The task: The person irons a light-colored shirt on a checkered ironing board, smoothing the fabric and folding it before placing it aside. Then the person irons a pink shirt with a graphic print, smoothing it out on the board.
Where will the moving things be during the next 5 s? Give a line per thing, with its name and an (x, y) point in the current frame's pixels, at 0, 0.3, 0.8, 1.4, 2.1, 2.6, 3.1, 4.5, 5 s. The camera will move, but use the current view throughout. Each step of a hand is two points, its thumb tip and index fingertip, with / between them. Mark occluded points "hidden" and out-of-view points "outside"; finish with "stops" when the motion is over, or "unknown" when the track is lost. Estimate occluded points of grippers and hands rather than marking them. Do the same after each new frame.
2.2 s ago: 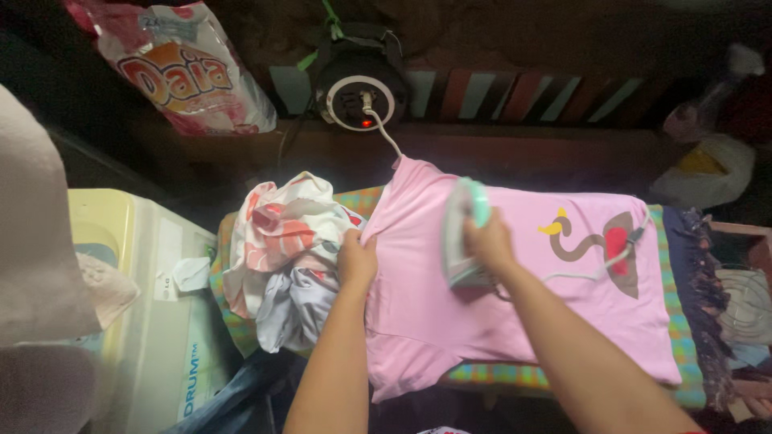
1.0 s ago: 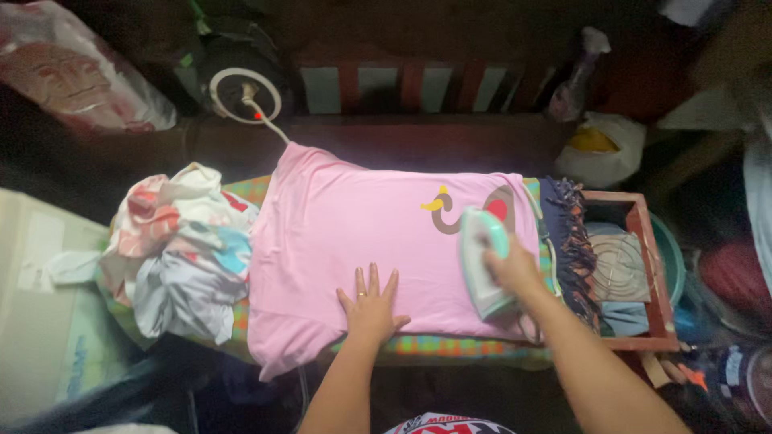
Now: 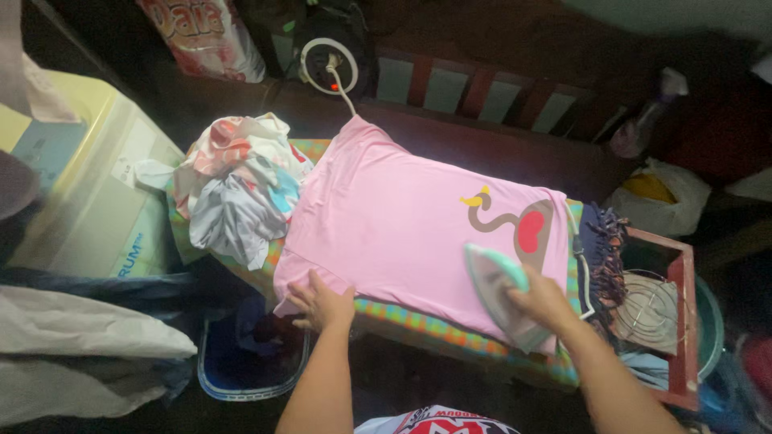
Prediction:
mint and white iron: (507, 295) (422, 282) (356, 273) (388, 205) (342, 212) (495, 228) (521, 282) (343, 245) (351, 212)
left hand: (355, 289)/(311, 270) (347, 284)/(303, 259) (311, 239)/(298, 230) (318, 202)/(308, 202) (306, 221)/(294, 202) (314, 237)/(295, 212) (415, 298)/(417, 262) (302, 216)/(296, 187) (302, 201)/(290, 188)
right hand: (507, 290)/(511, 274) (424, 279)/(432, 264) (352, 270)/(361, 258) (387, 201)/(400, 196) (341, 211)/(352, 199) (502, 213)/(521, 213) (530, 279)/(540, 267) (341, 242)/(352, 232) (346, 207)/(364, 203)

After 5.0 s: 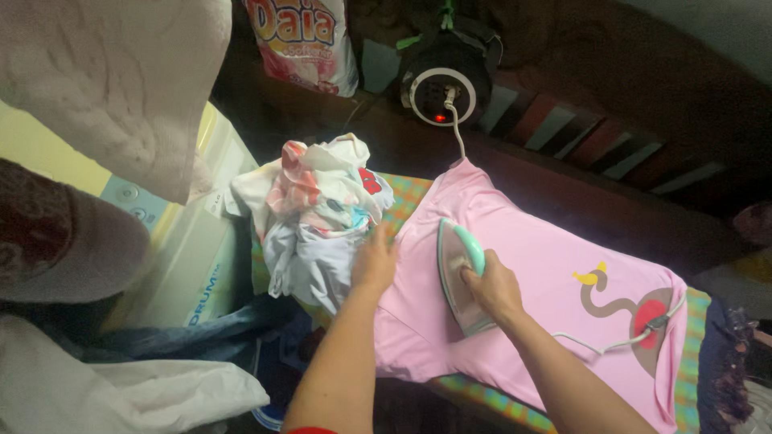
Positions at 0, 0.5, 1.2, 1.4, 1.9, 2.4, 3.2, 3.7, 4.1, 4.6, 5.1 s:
mint and white iron: (464, 276) (454, 276) (677, 383) (689, 402) (618, 370) (678, 381) outside outside outside outside outside
left hand: (397, 244)/(384, 225) (398, 265)/(381, 253) (525, 366)/(525, 324) (529, 371)/(525, 329) (528, 384)/(515, 337) (560, 382)/(563, 339) (587, 397)/(586, 346) (586, 398)/(586, 347) (581, 398)/(580, 346) (505, 345)/(492, 301) (399, 300)/(370, 288)
right hand: (462, 271)/(479, 266) (456, 269)/(473, 264) (696, 379)/(716, 380) (707, 403)/(709, 396) (628, 375)/(642, 362) (699, 380)/(717, 376) outside outside outside (771, 401)/outside (653, 423)/(674, 431)

